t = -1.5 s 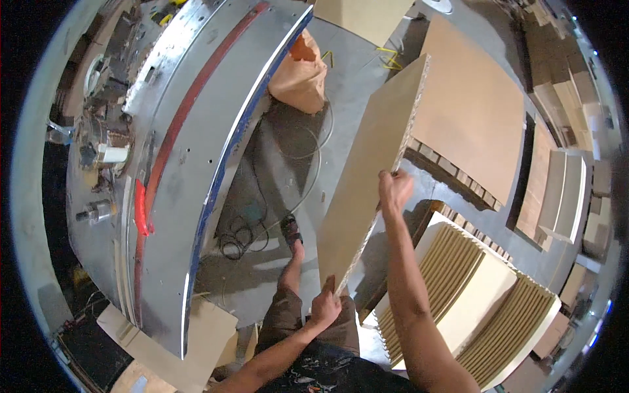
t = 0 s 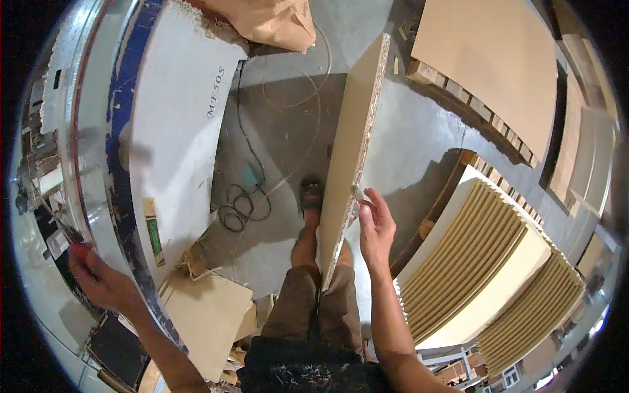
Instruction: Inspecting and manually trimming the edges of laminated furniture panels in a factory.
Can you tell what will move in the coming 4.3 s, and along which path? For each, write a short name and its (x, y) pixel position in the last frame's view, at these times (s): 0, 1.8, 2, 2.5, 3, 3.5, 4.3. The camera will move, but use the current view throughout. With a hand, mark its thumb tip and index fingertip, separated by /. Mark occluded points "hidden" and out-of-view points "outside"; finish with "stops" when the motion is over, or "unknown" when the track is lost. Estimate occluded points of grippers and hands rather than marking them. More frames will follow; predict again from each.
beige laminated particleboard panel: (354, 157) (336, 198) stops
red utility knife: (77, 251) (385, 194) (385, 198) (377, 218) (359, 273) (376, 205) (375, 211)
left hand: (86, 252)/(80, 239) (348, 170)/(336, 171) (347, 176)/(335, 177) (341, 196)/(331, 197) (324, 255)/(318, 253) (303, 205)/(293, 205) (332, 192)/(324, 200)
right hand: (364, 205)/(369, 191) (358, 185)/(368, 190) (358, 190)/(369, 196) (353, 211)/(363, 217) (339, 266)/(342, 267) (356, 202)/(366, 212) (346, 203)/(358, 211)

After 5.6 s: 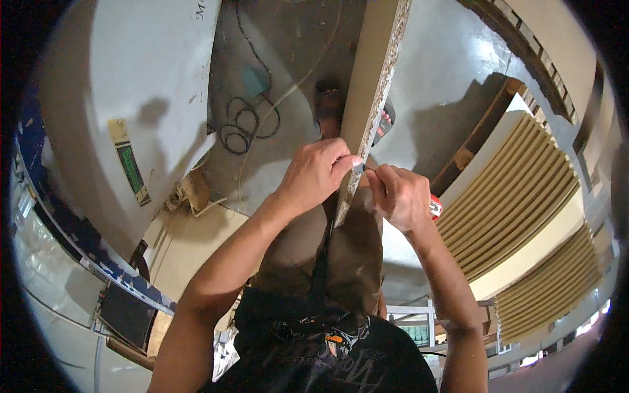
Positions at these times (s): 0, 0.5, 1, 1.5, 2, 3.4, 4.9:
red utility knife: (401, 189) (431, 110) (416, 153) (419, 145) (420, 131) (399, 188) (390, 196)
left hand: (359, 153)/(347, 153) (384, 59)/(359, 61) (377, 104)/(355, 105) (377, 102)/(354, 101) (376, 86)/(353, 88) (359, 146)/(341, 147) (352, 165)/(347, 174)
right hand: (373, 171)/(380, 149) (397, 77)/(412, 89) (385, 126)/(400, 136) (386, 122)/(403, 131) (386, 106)/(405, 118) (374, 162)/(386, 169) (377, 172)/(381, 174)

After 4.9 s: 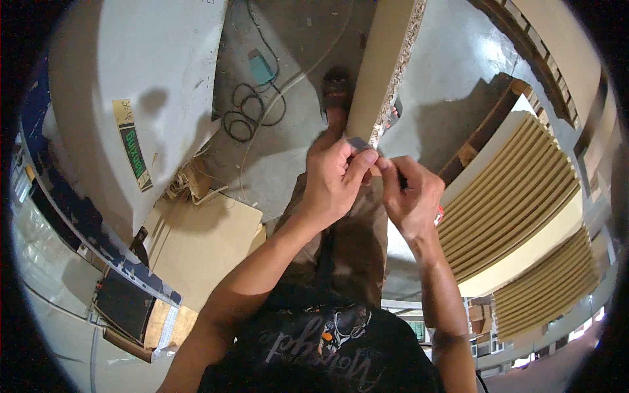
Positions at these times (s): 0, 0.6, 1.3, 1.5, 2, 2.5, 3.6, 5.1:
beige laminated particleboard panel: (383, 79) (381, 95) (365, 146) stops
red utility knife: (405, 184) (422, 132) (420, 126) (423, 133) (408, 171) (418, 167) (416, 169) (375, 234)
left hand: (370, 152)/(363, 161) (371, 117)/(361, 116) (336, 77)/(329, 76) (378, 87)/(368, 82) (377, 134)/(361, 133) (384, 129)/(365, 128) (384, 130)/(359, 130) (346, 204)/(342, 205)
right hand: (393, 160)/(396, 162) (411, 117)/(411, 121) (403, 109)/(409, 115) (394, 110)/(407, 119) (379, 148)/(394, 155) (385, 142)/(401, 150) (387, 141)/(401, 150) (355, 211)/(361, 214)

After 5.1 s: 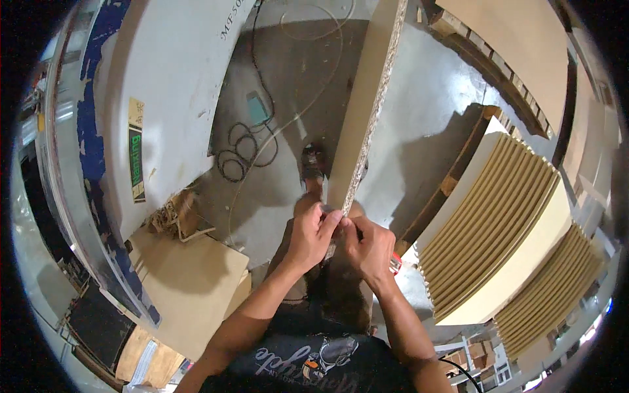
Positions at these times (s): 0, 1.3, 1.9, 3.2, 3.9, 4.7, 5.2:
beige laminated particleboard panel: (368, 108) (368, 108) (368, 108) (390, 141) (415, 11) outside outside
red utility knife: (369, 243) (375, 233) (359, 233) (468, 185) (436, 164) outside hidden
left hand: (339, 213)/(335, 217) (338, 204)/(334, 214) (280, 230)/(274, 234) (384, 306)/(374, 268) unknown
right hand: (348, 221)/(353, 226) (360, 204)/(365, 213) (340, 222)/(352, 211) (433, 159)/(445, 183) (391, 130)/(422, 94) outside unknown

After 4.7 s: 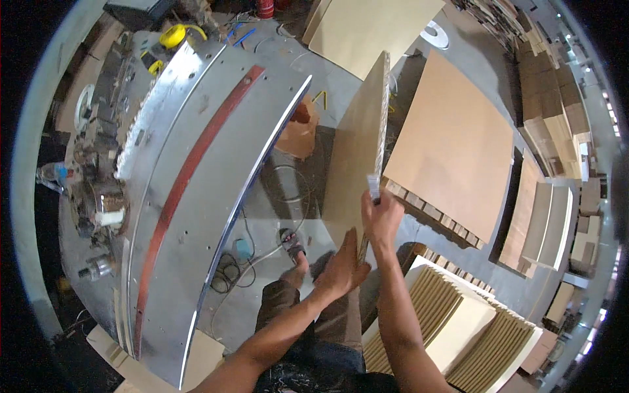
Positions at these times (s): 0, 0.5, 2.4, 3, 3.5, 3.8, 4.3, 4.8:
beige laminated particleboard panel: (358, 157) (343, 160) (360, 160) stops
red utility knife: (378, 208) (400, 187) (415, 107) (412, 120) (408, 155) (405, 180) (397, 231) (396, 236)
left hand: (366, 265)/(349, 231) (350, 264)/(334, 236) (378, 86)/(367, 89) (377, 95)/(367, 99) (375, 135)/(365, 139) (371, 159)/(360, 162) (362, 213)/(353, 216) (369, 216)/(366, 224)
right hand: (367, 197)/(375, 191) (393, 164)/(383, 181) (387, 95)/(395, 102) (385, 105)/(394, 115) (382, 147)/(389, 150) (378, 168)/(389, 175) (371, 226)/(379, 228) (371, 228)/(377, 232)

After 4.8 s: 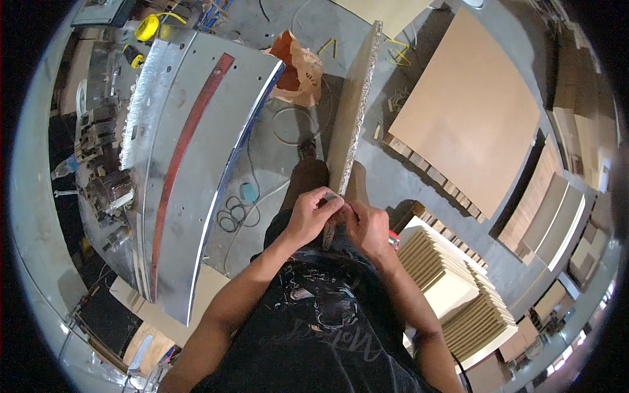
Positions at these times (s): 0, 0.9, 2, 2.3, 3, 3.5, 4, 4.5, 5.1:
red utility knife: (366, 221) (403, 127) (378, 209) (372, 233) (387, 185) (386, 191) (385, 195) (378, 214) (386, 191)
left hand: (340, 200)/(339, 205) (365, 91)/(353, 94) (346, 184)/(338, 185) (339, 211)/(330, 212) (348, 159)/(338, 162) (350, 163)/(340, 166) (352, 165)/(342, 167) (347, 185)/(337, 186) (350, 162)/(338, 166)
right hand: (344, 209)/(350, 212) (375, 105)/(384, 114) (354, 195)/(364, 199) (347, 221)/(355, 223) (359, 171)/(368, 171) (360, 173)/(366, 173) (360, 177)/(370, 184) (356, 195)/(362, 197) (359, 174)/(365, 174)

